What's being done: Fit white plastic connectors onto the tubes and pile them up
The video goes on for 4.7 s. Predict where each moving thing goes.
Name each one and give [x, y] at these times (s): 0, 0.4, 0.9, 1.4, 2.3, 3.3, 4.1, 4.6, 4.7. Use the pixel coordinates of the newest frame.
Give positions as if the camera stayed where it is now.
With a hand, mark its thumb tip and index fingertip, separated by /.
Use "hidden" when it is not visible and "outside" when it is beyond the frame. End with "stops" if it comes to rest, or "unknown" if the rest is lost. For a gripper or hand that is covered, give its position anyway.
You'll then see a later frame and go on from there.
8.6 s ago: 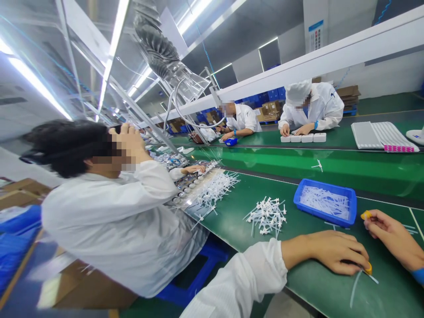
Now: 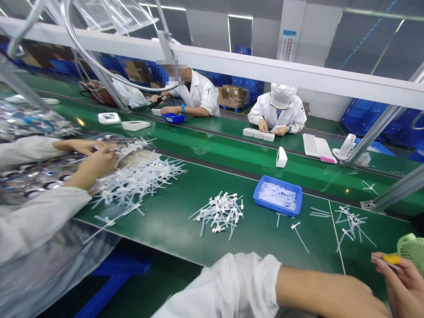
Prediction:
white connector with clear tubes: [295, 228] [295, 228] [310, 255] [305, 253] stops
left hand: outside [293, 242]/[297, 229] [303, 250]/[304, 254] [302, 254]/[304, 250] [302, 253]/[303, 249] [307, 255]/[302, 246] stops
right hand: [376, 264]/[382, 259] [376, 252]/[377, 249] [327, 254]/[325, 251] [311, 251]/[309, 248] [308, 251]/[307, 249] [308, 250]/[308, 249] [308, 251]/[307, 252] [307, 250]/[306, 256] [306, 249]/[306, 257]

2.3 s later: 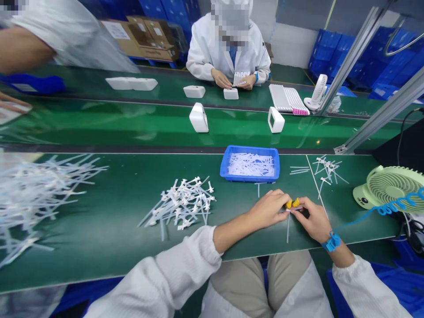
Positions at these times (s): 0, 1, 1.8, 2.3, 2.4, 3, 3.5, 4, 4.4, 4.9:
right hand: [292, 210]/[291, 208] [292, 209]/[291, 208] [292, 210]/[291, 211] [291, 209]/[291, 215] [290, 209]/[291, 215] [291, 209]/[290, 210] [290, 210]/[290, 215] [290, 210]/[292, 216] [292, 211]/[292, 213] [290, 210]/[292, 217]

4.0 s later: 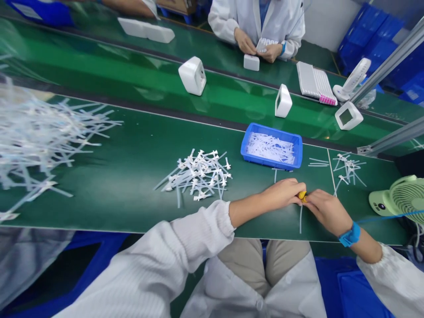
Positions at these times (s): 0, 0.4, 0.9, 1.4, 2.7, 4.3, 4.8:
white connector with clear tubes: [301, 207] [302, 205] [301, 205] [309, 188] [308, 189] hidden [305, 186]
left hand: [303, 205]/[299, 199] [303, 205]/[299, 199] [302, 206]/[298, 199] [313, 191]/[304, 184] [312, 192]/[302, 185] unknown
right hand: [304, 203]/[305, 209] [305, 203]/[305, 205] [302, 202]/[304, 209] [325, 191]/[316, 185] unknown

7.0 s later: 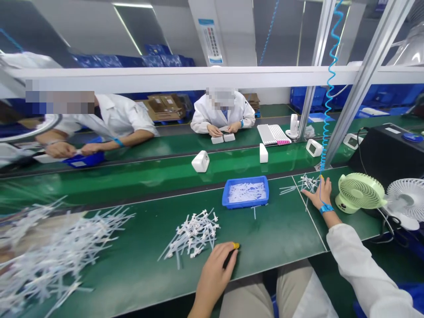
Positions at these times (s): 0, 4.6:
left hand: [234, 251]/[237, 249] [266, 240]/[262, 235]
right hand: [301, 188]/[319, 177] [258, 214]/[260, 207]

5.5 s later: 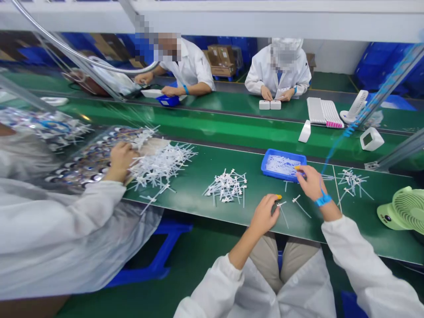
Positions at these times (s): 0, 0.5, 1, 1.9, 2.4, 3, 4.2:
white connector with clear tubes: [280, 207] [280, 206] [280, 207] [280, 207] [278, 207] [288, 218] [288, 218]
left hand: [277, 207]/[281, 199] [276, 207]/[280, 204] [276, 206]/[280, 204] [276, 206]/[279, 205] [272, 205]/[276, 202] [284, 217]/[285, 213] [288, 220]/[285, 214]
right hand: [296, 174]/[294, 170] [282, 167]/[284, 162] [283, 164]/[285, 159] [308, 182]/[306, 181] [314, 183]/[310, 181] [295, 214]/[292, 210] [290, 218]/[291, 212]

